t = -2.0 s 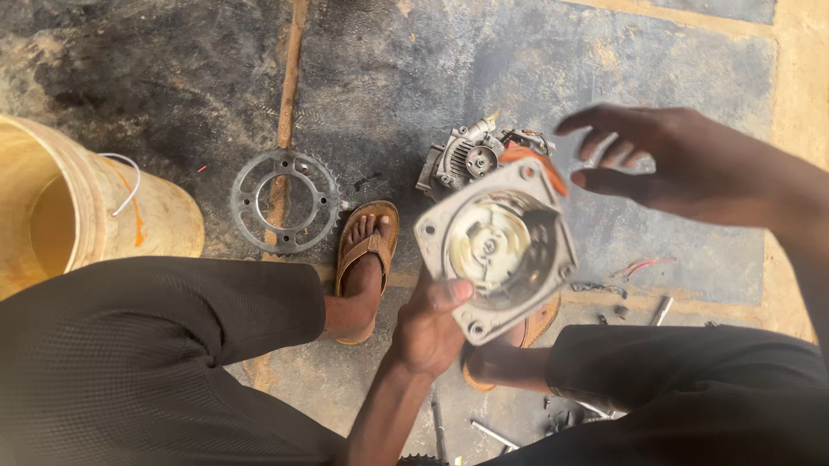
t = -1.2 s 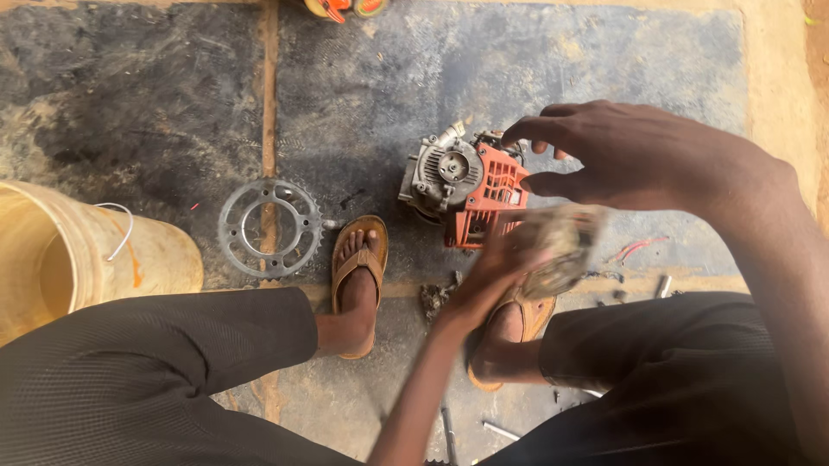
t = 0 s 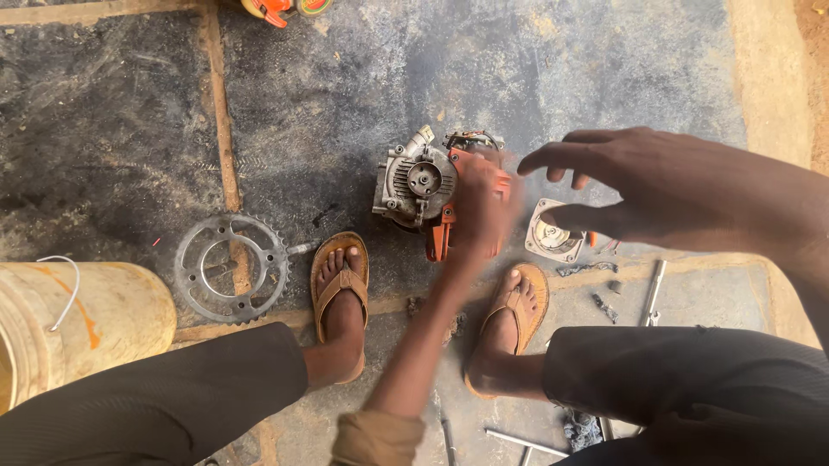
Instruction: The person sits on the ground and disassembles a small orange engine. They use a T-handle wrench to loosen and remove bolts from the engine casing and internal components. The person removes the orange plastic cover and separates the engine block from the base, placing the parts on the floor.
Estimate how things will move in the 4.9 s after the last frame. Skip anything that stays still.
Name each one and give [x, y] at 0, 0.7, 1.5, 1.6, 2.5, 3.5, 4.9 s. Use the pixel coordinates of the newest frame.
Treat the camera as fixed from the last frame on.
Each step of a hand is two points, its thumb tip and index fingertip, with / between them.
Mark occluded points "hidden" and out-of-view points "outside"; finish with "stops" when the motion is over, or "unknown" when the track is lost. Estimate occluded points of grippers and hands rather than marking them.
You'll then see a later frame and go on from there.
small engine with orange cover: [435, 192] [446, 195] [453, 192] [453, 192] [470, 153] [439, 151] [417, 148]
left hand: [518, 179]/[501, 177] [439, 153]/[406, 137] [436, 146]/[411, 148] [436, 148]/[409, 147] [472, 173]/[463, 173] [404, 150]/[399, 150] [361, 192]/[359, 193]
right hand: [547, 221]/[527, 165] [607, 168]/[593, 129] [489, 209]/[495, 190] [492, 214]/[496, 193] [492, 176]/[527, 158] [498, 158]/[486, 165] [464, 144]/[482, 127]

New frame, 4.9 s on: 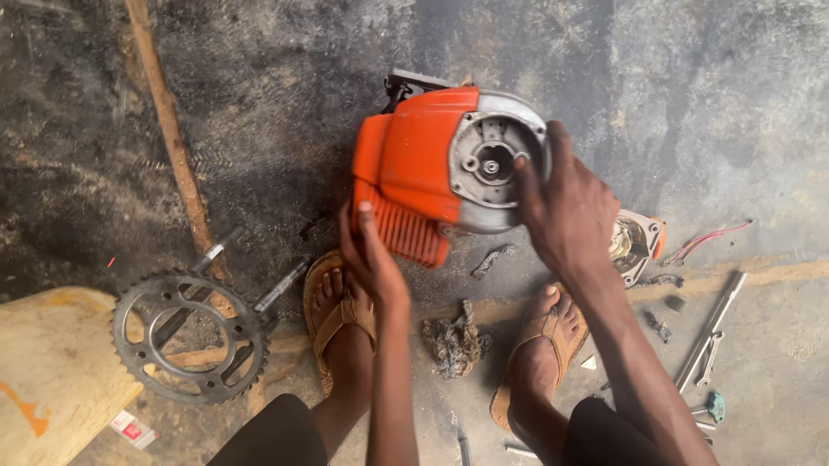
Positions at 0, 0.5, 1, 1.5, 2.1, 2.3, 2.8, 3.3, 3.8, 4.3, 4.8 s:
small engine with orange cover: [447, 166] [439, 218] [461, 205] [399, 204] [405, 193] [398, 207] [443, 193] [514, 231] [523, 183] [523, 179] [522, 176]
long T-handle socket wrench: [522, 452] [522, 452] [522, 452] [547, 442] [562, 435] [565, 448] outside hidden outside outside outside
left hand: [363, 211]/[363, 196] [374, 202]/[347, 183] [456, 138]/[435, 101] [463, 226]/[397, 170] [445, 254]/[378, 153] [441, 266]/[376, 164] [479, 195]/[451, 153] [565, 249]/[564, 195] [592, 189]/[567, 112] [590, 183]/[565, 107] [587, 168]/[563, 110]
right hand: [521, 156]/[552, 122] [491, 297]/[535, 260] [482, 335]/[498, 329] [583, 335]/[587, 326] [538, 424]/[578, 396] [545, 419]/[582, 397] outside unknown

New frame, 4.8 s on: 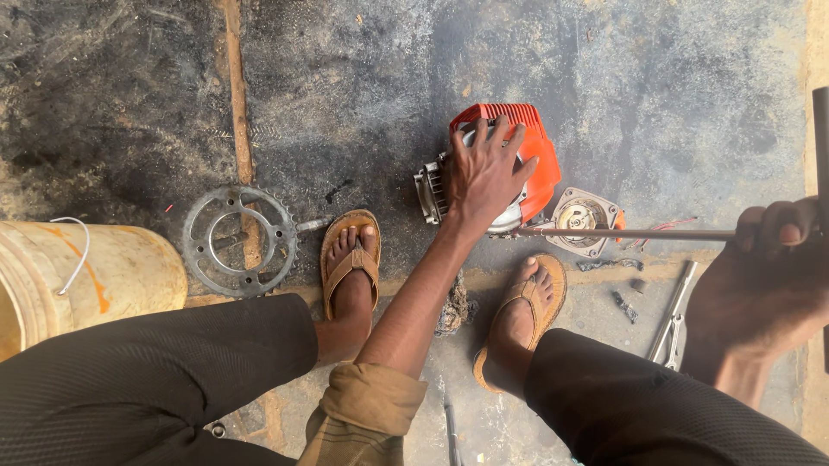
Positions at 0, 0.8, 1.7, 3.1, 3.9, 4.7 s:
long T-handle socket wrench: [738, 234] [738, 226] [745, 223] hidden hidden [647, 239]
left hand: [533, 160]/[515, 126] [530, 154]/[515, 124] [529, 141]/[496, 116] [535, 141]/[499, 109] [531, 133]/[492, 102] [534, 126]/[501, 96]
right hand: outside/[803, 254] [810, 229]/[817, 226] [762, 208]/[796, 211] unknown

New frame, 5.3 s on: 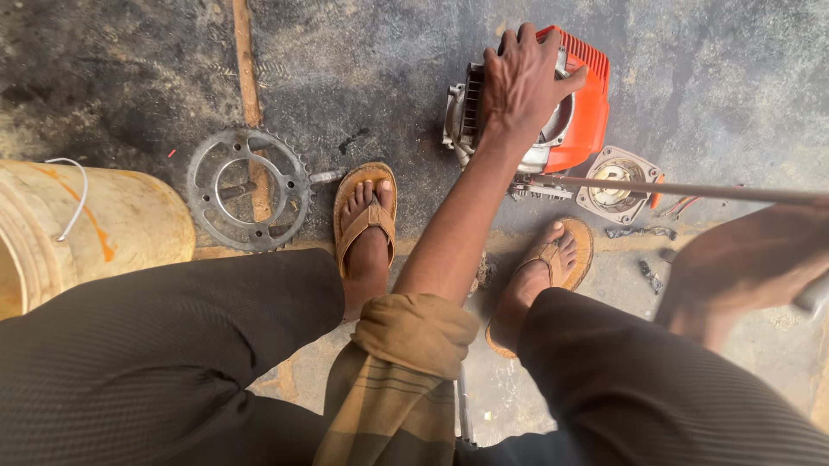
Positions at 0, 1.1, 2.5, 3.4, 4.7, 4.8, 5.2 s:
small engine with orange cover: [534, 110] [546, 98] [548, 85] [544, 86] [529, 78] [521, 78] [544, 91]
long T-handle socket wrench: [738, 193] outside outside outside outside outside outside
left hand: [582, 76]/[547, 36] [578, 56]/[541, 25] [577, 42]/[544, 16] [570, 44]/[536, 20] [556, 37]/[523, 4] [549, 37]/[518, 6] [568, 45]/[536, 6]
right hand: [765, 169]/[741, 168] outside [822, 124]/[821, 166] [826, 183]/outside [814, 133]/outside [809, 129]/outside [819, 96]/outside

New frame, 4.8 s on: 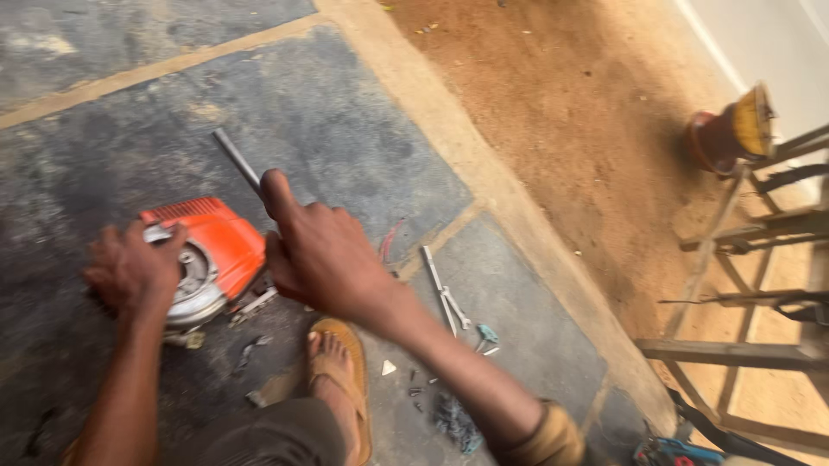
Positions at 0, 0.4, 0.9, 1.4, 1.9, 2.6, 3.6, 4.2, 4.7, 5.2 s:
small engine with orange cover: [194, 265] [221, 261] [221, 253] stops
long T-handle socket wrench: [268, 201] [240, 242] [311, 242] [291, 236] [292, 202] [317, 190] [295, 241] [309, 241] [325, 262] [320, 252]
left hand: [187, 229]/[145, 225] [207, 225]/[159, 216] [216, 219]/[175, 217] [219, 222]/[175, 219] [215, 218]/[175, 222] [218, 218]/[177, 218] stops
right hand: [279, 243]/[270, 203] [235, 241]/[218, 232] [251, 233]/[304, 233] [327, 181]/[293, 232] [288, 200]/[259, 182] [368, 185]/[328, 210] [291, 205]/[295, 258] [329, 205]/[293, 243] [363, 222]/[318, 226] [300, 280]/[325, 212]

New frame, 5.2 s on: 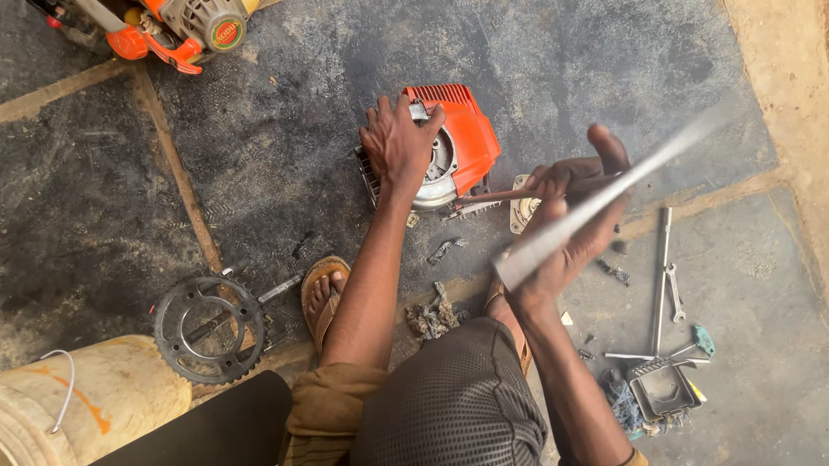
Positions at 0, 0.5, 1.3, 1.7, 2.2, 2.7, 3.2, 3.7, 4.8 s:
small engine with orange cover: [434, 150] [432, 157] [435, 151] [434, 154] [433, 152] [432, 151] [417, 147] [410, 143] [418, 154]
long T-handle socket wrench: [589, 190] [597, 198] [574, 199] [580, 190] [578, 220] [571, 236] [644, 266] [708, 400] [690, 437]
left hand: [441, 111]/[405, 102] [441, 115]/[406, 104] [442, 112]/[407, 104] [442, 112]/[408, 100] [441, 111]/[406, 101] [443, 113]/[413, 98] [449, 216]/[455, 201] [442, 194]/[450, 194] [441, 132]/[397, 102]
right hand: [565, 216]/[605, 143] [622, 160]/[586, 164] [600, 220]/[559, 138] [610, 180]/[578, 152] [539, 184]/[617, 155] [505, 199]/[510, 204] [597, 221]/[576, 242] [682, 353]/[648, 356] [703, 418]/[659, 415]

